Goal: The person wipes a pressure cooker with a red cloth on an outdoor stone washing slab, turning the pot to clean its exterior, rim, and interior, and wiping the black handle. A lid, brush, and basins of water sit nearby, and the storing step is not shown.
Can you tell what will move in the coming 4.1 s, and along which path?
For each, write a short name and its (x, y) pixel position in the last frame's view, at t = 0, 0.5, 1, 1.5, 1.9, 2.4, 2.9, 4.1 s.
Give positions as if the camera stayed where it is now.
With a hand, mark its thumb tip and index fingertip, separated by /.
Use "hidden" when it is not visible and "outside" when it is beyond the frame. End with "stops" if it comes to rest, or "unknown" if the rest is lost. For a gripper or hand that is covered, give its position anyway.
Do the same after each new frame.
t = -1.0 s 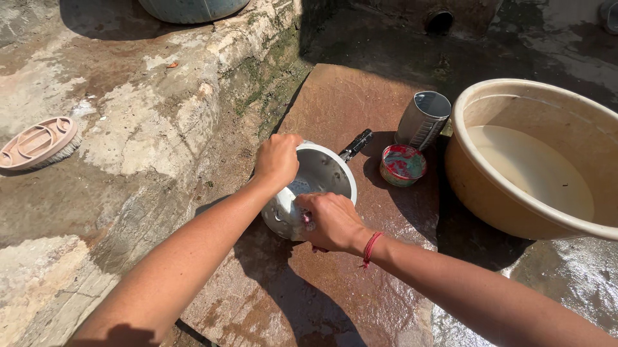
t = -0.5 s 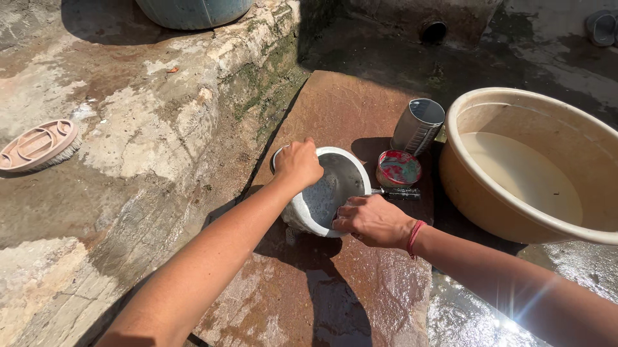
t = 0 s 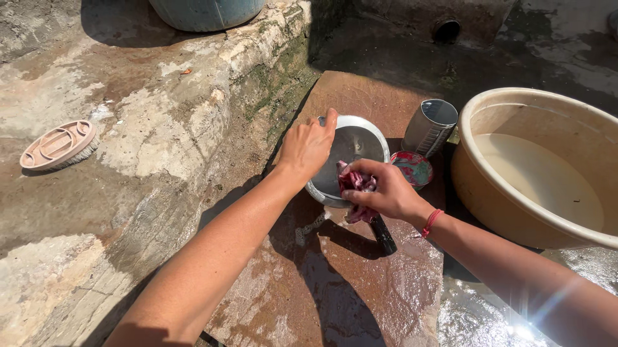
metal pressure cooker with black handle: (346, 162) (369, 139) (359, 139) (363, 141) (353, 183) (348, 184) (358, 187) (342, 208)
red cloth: (357, 189) (374, 166) (336, 185) (342, 176) (336, 207) (329, 203) (405, 172) (475, 105)
left hand: (320, 134)/(327, 107) (353, 110)/(363, 84) (342, 118)/(352, 91) (342, 119)/(354, 89) (329, 150)/(337, 132) (326, 153)/(338, 140) (344, 178)/(347, 153) (392, 153)/(382, 131)
right hand: (347, 196)/(346, 178) (391, 165)/(373, 148) (338, 170)/(338, 166) (338, 174)/(340, 172) (353, 203)/(350, 202) (332, 217)/(318, 207) (404, 161)/(397, 161) (514, 76)/(481, 69)

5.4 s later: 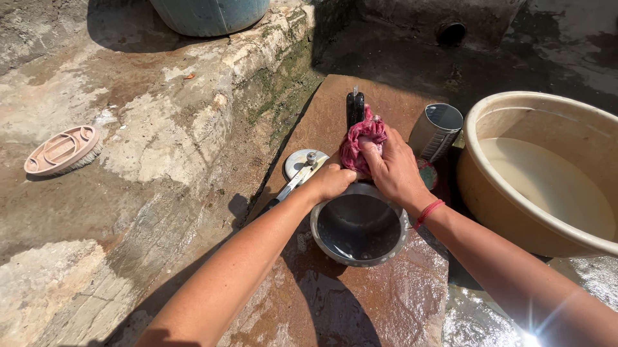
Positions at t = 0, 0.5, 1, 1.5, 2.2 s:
metal pressure cooker with black handle: (359, 218) (373, 225) (376, 223) (383, 222) (373, 228)
red cloth: (363, 143) (368, 101) (364, 135) (384, 122) (377, 120)
left hand: (367, 177)/(365, 150) (384, 183)/(378, 168) (387, 178)/(373, 172) (400, 179)/(388, 169) (385, 189)/(389, 176)
right hand: (369, 139)/(370, 128) (361, 90)/(366, 88) (355, 140)/(373, 123) (366, 133)/(372, 117) (369, 112)/(368, 108)

